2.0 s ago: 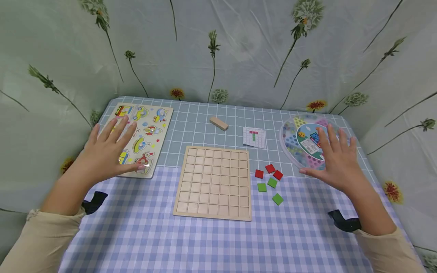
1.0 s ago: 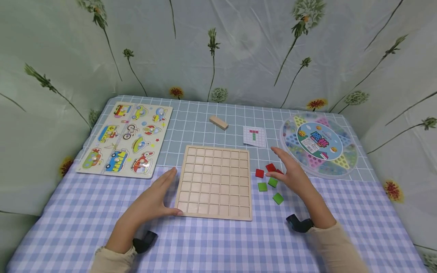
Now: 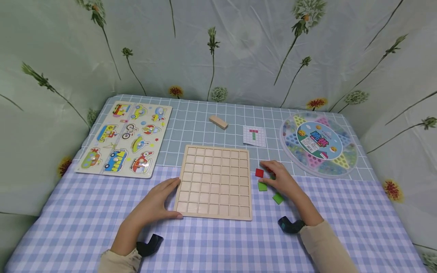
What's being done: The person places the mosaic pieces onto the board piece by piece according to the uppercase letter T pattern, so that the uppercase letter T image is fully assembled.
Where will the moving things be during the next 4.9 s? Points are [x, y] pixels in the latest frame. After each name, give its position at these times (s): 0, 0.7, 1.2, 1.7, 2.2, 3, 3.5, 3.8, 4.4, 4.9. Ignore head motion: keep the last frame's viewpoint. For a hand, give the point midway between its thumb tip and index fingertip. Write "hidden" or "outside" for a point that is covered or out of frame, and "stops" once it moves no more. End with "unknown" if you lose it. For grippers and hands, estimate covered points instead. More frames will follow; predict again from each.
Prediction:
red square tile: [259, 173] [261, 171] [241, 151] [212, 156] [207, 159] stops
right hand: [258, 172] [258, 172] [239, 153] [209, 158] [205, 161] [235, 153] [259, 159] [263, 162] [266, 166] [267, 167]

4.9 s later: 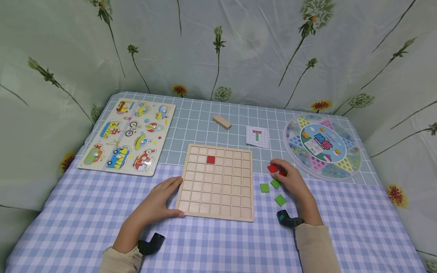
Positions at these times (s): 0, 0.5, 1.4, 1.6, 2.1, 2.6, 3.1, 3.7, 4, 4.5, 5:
red square tile: [272, 168] [272, 167] [225, 152] [222, 157] [219, 160] stops
right hand: [270, 169] [270, 169] [223, 153] [219, 158] [217, 160] [235, 154] [271, 161] [281, 169] [281, 172] [282, 176] [284, 175]

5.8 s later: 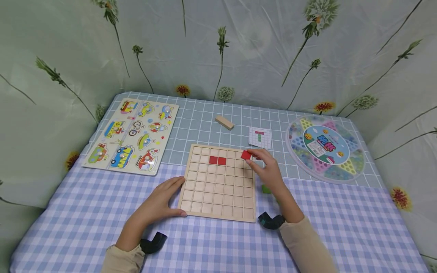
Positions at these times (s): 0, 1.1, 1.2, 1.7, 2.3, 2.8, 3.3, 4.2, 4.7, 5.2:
red square tile: [246, 155] [231, 162] stops
green square tile: [266, 190] [266, 190] [266, 190] [266, 190] [266, 190] [266, 190] [267, 189] [268, 185] [241, 165] [222, 169]
right hand: [246, 157] [232, 162] [235, 161] [265, 170] [268, 183] [264, 187] [264, 188] [264, 187] [239, 168] [218, 170]

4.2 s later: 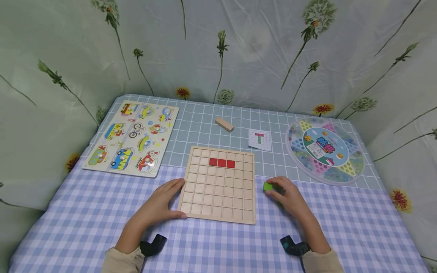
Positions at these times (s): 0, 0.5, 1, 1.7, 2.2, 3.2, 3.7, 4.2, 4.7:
green square tile: [268, 187] [241, 166] [222, 170] stops
right hand: [264, 189] [238, 169] [218, 172] [222, 170] [255, 170] [273, 181] [275, 184] [276, 186] [269, 181]

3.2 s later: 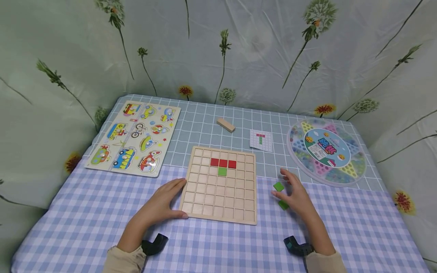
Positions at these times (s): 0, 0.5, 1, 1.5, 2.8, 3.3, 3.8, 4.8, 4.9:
green square tile: [279, 187] [279, 187] [278, 187] [274, 181] [223, 181] stops
right hand: [275, 182] [276, 185] [277, 187] [271, 182] [218, 182] [219, 182] [243, 176] [279, 192] [279, 194]

